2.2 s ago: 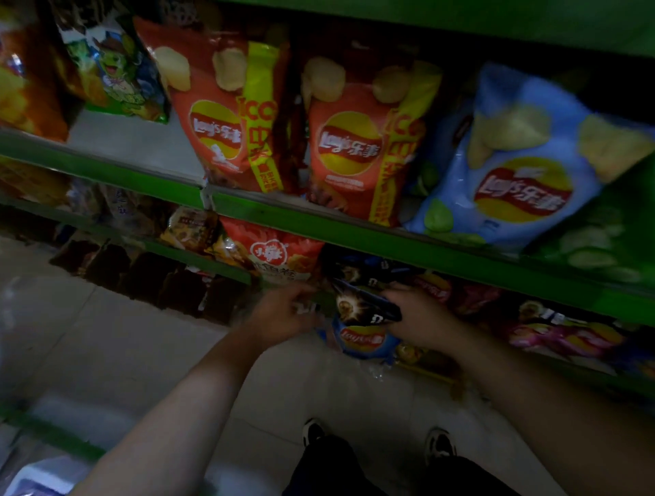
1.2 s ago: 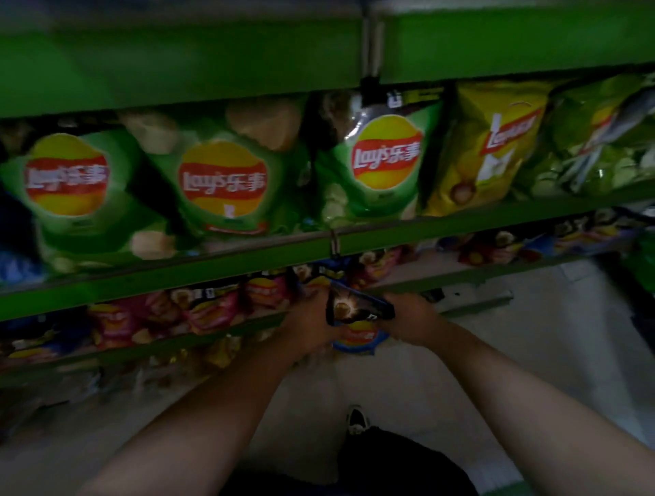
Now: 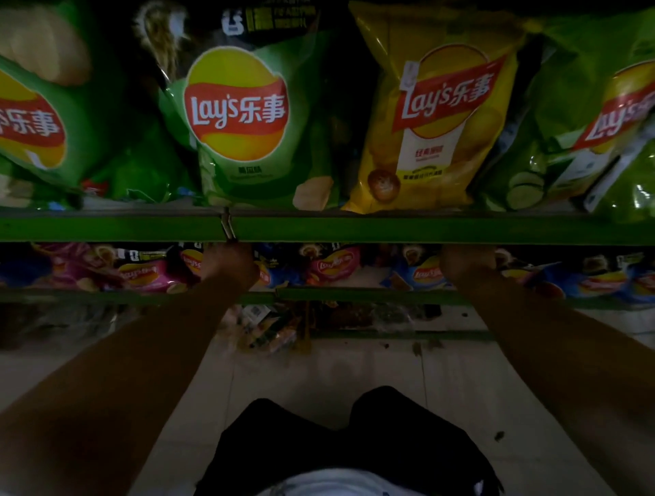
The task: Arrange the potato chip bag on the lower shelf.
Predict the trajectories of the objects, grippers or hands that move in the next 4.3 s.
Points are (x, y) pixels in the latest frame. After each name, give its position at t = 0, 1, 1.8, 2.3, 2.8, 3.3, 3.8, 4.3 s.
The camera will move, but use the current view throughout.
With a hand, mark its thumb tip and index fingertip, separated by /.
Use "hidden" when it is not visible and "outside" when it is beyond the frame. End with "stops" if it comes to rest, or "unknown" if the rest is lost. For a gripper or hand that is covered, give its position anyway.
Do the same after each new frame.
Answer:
small blue and black Lay's bag: (420, 268) (433, 268) stops
small blue and black Lay's bag: (270, 269) (243, 304) (352, 284) (366, 274) (379, 264) (352, 262) stops
small pink and black Lay's bag: (518, 269) (518, 269) (518, 269) (484, 271) (495, 280) (462, 310) (298, 313) (53, 346)
left hand: (247, 265)/(242, 257) (219, 305)/(232, 277) (345, 274)/(347, 241) unknown
right hand: (441, 238)/(447, 221) (286, 225)/(297, 201) (472, 308)/(476, 289) (504, 287)/(520, 245) (540, 294)/(546, 270) (494, 316)/(499, 291) (280, 312)/(283, 282) (12, 312)/(12, 292)

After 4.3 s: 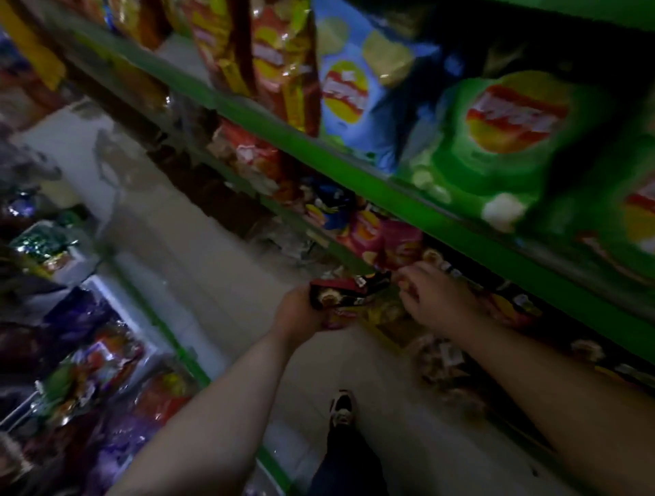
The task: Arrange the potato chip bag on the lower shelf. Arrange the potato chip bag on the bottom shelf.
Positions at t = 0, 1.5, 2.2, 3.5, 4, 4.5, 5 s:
small pink and black Lay's bag: (344, 299) (316, 202) (324, 202) hidden hidden hidden hidden
small blue and black Lay's bag: (327, 206) (355, 247) (344, 231) outside outside outside hidden
left hand: (336, 312)/(330, 292) (301, 195)/(300, 182) (307, 201)/(294, 182) outside outside outside unknown
right hand: (398, 289)/(395, 268) (360, 263)/(377, 242) (353, 242)/(368, 221) outside outside outside unknown

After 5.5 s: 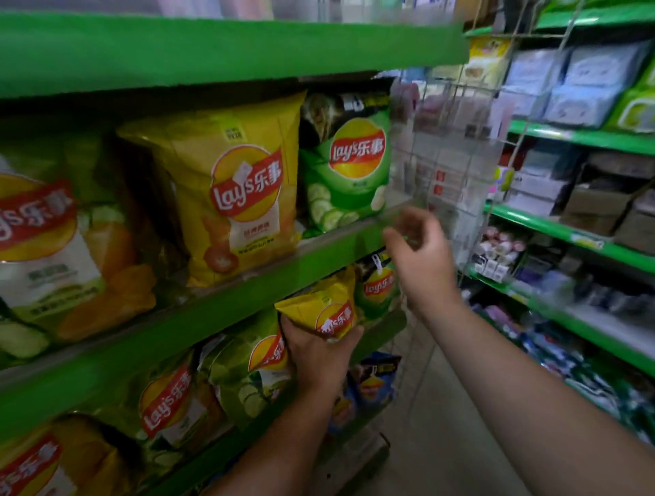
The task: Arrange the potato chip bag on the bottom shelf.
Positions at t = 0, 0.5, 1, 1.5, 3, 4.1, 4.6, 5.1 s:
yellow Lay's chip bag: (325, 312) (333, 311) (346, 315) (321, 380) (386, 166) (323, 166) stops
green and black Lay's chip bag: (348, 161) (351, 160) (435, 210) (387, 310) (321, 328) (321, 328) hidden hidden
light green cucumber Lay's bag: (56, 245) (56, 245) (56, 245) (56, 245) (56, 245) (56, 245) (56, 245) (101, 228)
yellow Lay's chip bag: (46, 465) (46, 465) (46, 465) (46, 465) (46, 465) (38, 484) (22, 495) outside
left hand: (362, 326)/(285, 304) (333, 312)/(283, 302) (346, 310)/(300, 290) (317, 384)/(262, 355) (223, 394)/(202, 374) (45, 467)/outside (21, 484)/outside outside
right hand: (383, 227)/(398, 210) (366, 164)/(374, 147) (451, 219)/(458, 201) (401, 317)/(412, 290) (403, 137)/(400, 133) (190, 248)/(179, 231) outside/(93, 160) (54, 229)/(88, 156)

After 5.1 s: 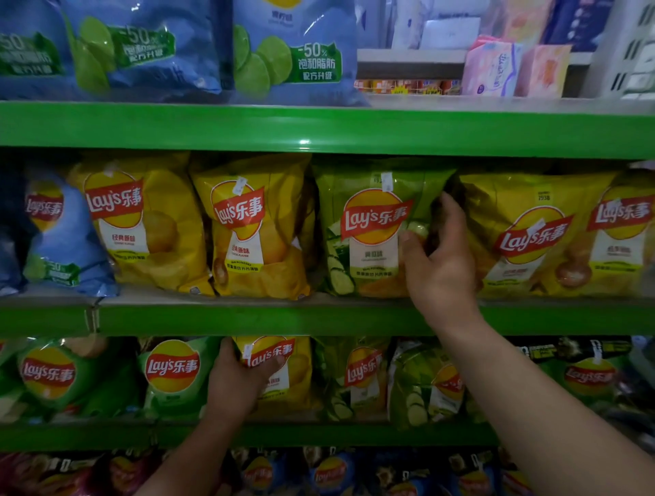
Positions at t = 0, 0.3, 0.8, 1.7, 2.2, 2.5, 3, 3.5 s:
light green cucumber Lay's bag: (379, 229) (396, 227) (398, 326) (266, 368) (262, 371) (260, 372) (255, 376) (255, 376)
yellow Lay's chip bag: (274, 370) (273, 371) (251, 395) (128, 450) (196, 414) (257, 373) (373, 243) (369, 234)
left hand: (280, 358)/(253, 344) (279, 356)/(252, 347) (258, 383)/(229, 356) (143, 439)/(110, 394) (206, 415)/(176, 350) (273, 389)/(236, 314) (273, 326)/(246, 254) (206, 313)/(193, 269)
right hand: (402, 227)/(435, 189) (425, 209)/(457, 176) (433, 312)/(452, 280) (285, 360)/(306, 347) (287, 373)/(288, 366) (265, 401)/(314, 327) (396, 217)/(406, 212) (383, 215)/(401, 204)

